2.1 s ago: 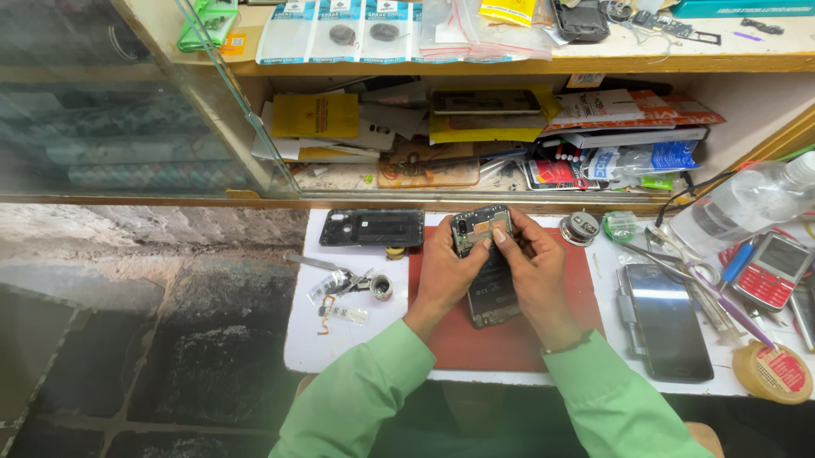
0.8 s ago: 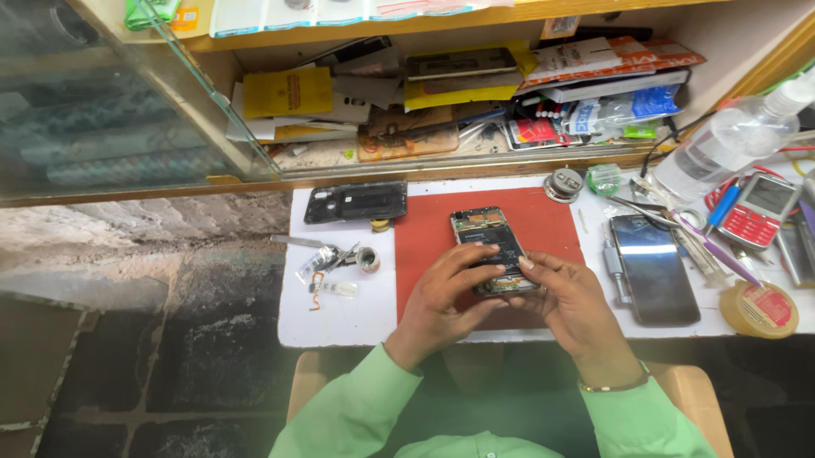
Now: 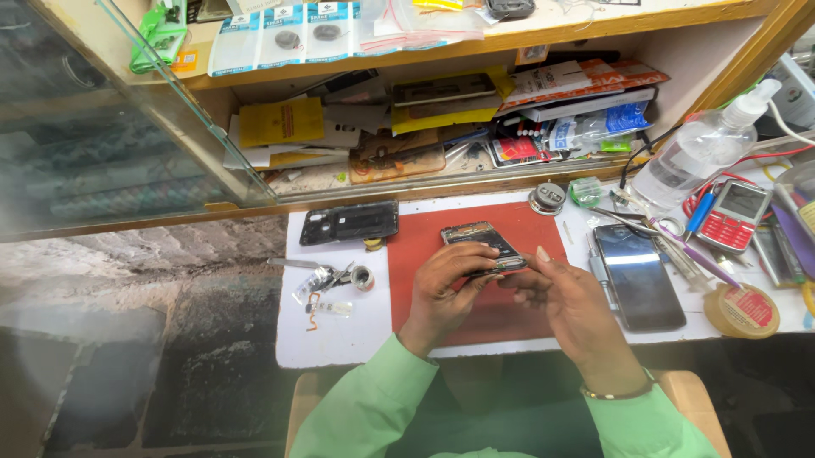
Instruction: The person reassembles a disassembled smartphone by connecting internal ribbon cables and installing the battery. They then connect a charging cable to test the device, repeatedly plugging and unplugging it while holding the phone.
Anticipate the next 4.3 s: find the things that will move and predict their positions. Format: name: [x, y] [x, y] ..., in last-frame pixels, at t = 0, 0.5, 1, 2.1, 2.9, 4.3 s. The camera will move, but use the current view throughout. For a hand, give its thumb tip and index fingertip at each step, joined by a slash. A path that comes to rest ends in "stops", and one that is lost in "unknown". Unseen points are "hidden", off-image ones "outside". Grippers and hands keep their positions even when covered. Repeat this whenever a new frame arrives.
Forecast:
opened smartphone without back cover: [484, 249] [488, 243] [495, 249] [493, 262] stops
white charging cable: [792, 132] [792, 132] outside outside outside outside
left hand: [496, 276]/[491, 262] [501, 276]/[494, 265] [504, 285]/[499, 273] [493, 322]/[496, 279] [491, 322]/[498, 281] [486, 321]/[494, 282]
right hand: [546, 256]/[519, 262] outside/[792, 242] outside [752, 55]/[760, 47] outside outside

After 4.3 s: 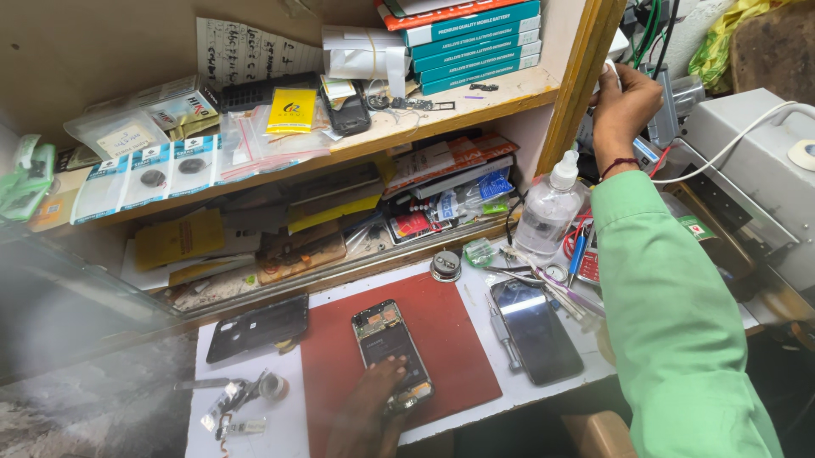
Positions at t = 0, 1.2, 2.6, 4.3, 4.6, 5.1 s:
white charging cable: [707, 164] [697, 165] [587, 244] hidden [524, 376] [524, 364]
left hand: [400, 411]/[397, 371] [406, 408]/[403, 368] [544, 319]/[517, 281] outside/[418, 424] outside/[466, 453] [430, 455]/outside
right hand: [600, 61]/[602, 67] [771, 26]/[805, 28] [557, 329]/[551, 315] unknown

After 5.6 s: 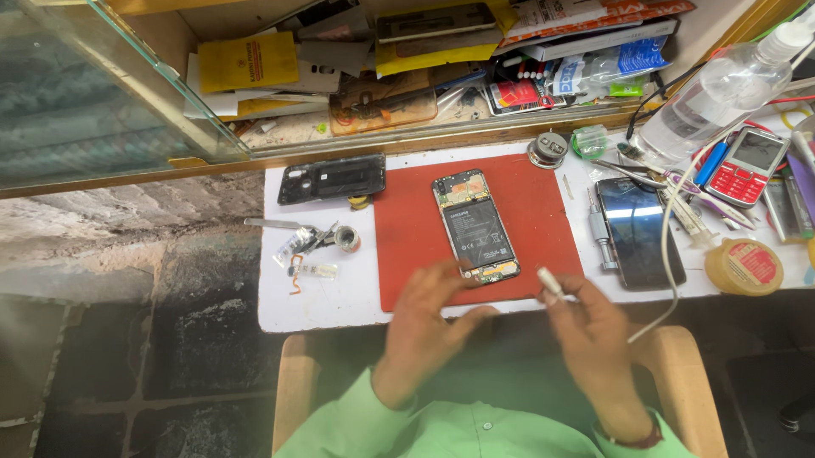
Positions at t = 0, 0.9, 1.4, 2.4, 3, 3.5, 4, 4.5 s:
opened smartphone without back cover: [475, 228] [479, 243] [492, 225] [519, 197] [523, 200] [511, 204] [503, 205] [503, 200]
white charging cable: [665, 248] [676, 252] [687, 246] [678, 202] [679, 193] [674, 175] [667, 176] [658, 178]
left hand: [492, 313]/[476, 284] [472, 304]/[455, 255] [498, 261]/[497, 229] [529, 209]/[525, 183] [533, 210]/[525, 196] [531, 211]/[525, 196] [531, 214]/[525, 198] [522, 207]/[518, 188]
right hand: [544, 299]/[537, 284] [527, 297]/[520, 275] [544, 261]/[533, 238] [580, 235]/[565, 201] [576, 237]/[576, 192] [553, 227]/[543, 196] [552, 227]/[541, 201] [548, 225]/[528, 202]

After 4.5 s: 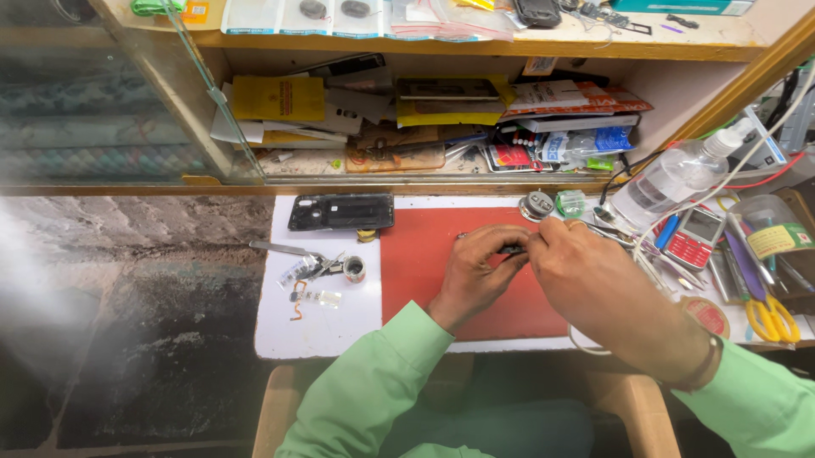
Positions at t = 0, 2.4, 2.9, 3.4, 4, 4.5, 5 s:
opened smartphone without back cover: [509, 248] [487, 228] [487, 224] stops
white charging cable: [639, 242] [666, 249] [590, 253] stops
left hand: [527, 255]/[526, 238] [511, 182]/[506, 176] [494, 172]/[490, 172] [487, 172]/[483, 173] stops

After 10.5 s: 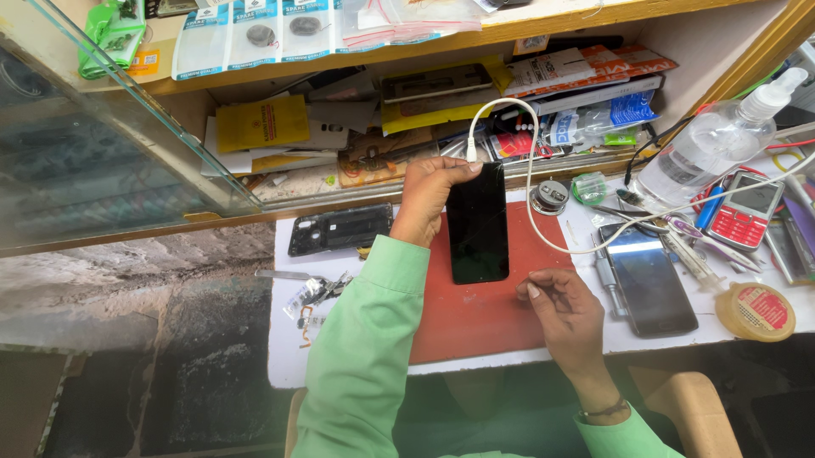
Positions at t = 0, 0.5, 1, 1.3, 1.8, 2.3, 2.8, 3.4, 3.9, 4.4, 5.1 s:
opened smartphone without back cover: [478, 224] [478, 223] [478, 223] [478, 223] [478, 223] [479, 222] [479, 220] [472, 263] [476, 275] stops
white charging cable: [588, 252] [588, 252] [588, 252] [588, 252] [588, 252] [588, 252] [624, 288] [640, 345] [636, 351] stops
left hand: [476, 169]/[473, 169] [476, 168]/[472, 168] [476, 168]/[472, 168] [477, 168]/[473, 168] [477, 168]/[473, 168] [482, 168]/[478, 167] [492, 187]/[482, 179] [512, 296]/[509, 285] [529, 332]/[522, 313] [523, 346]/[512, 314] [432, 275]/[454, 248]
right hand: [534, 290]/[533, 278] [533, 290]/[534, 277] [533, 290]/[534, 277] [534, 290]/[533, 277] [534, 290]/[534, 277] [535, 290]/[534, 277] [533, 289]/[533, 277] [546, 341]/[536, 330] [545, 383]/[535, 377] [537, 390]/[526, 384] [557, 426]/[560, 410]

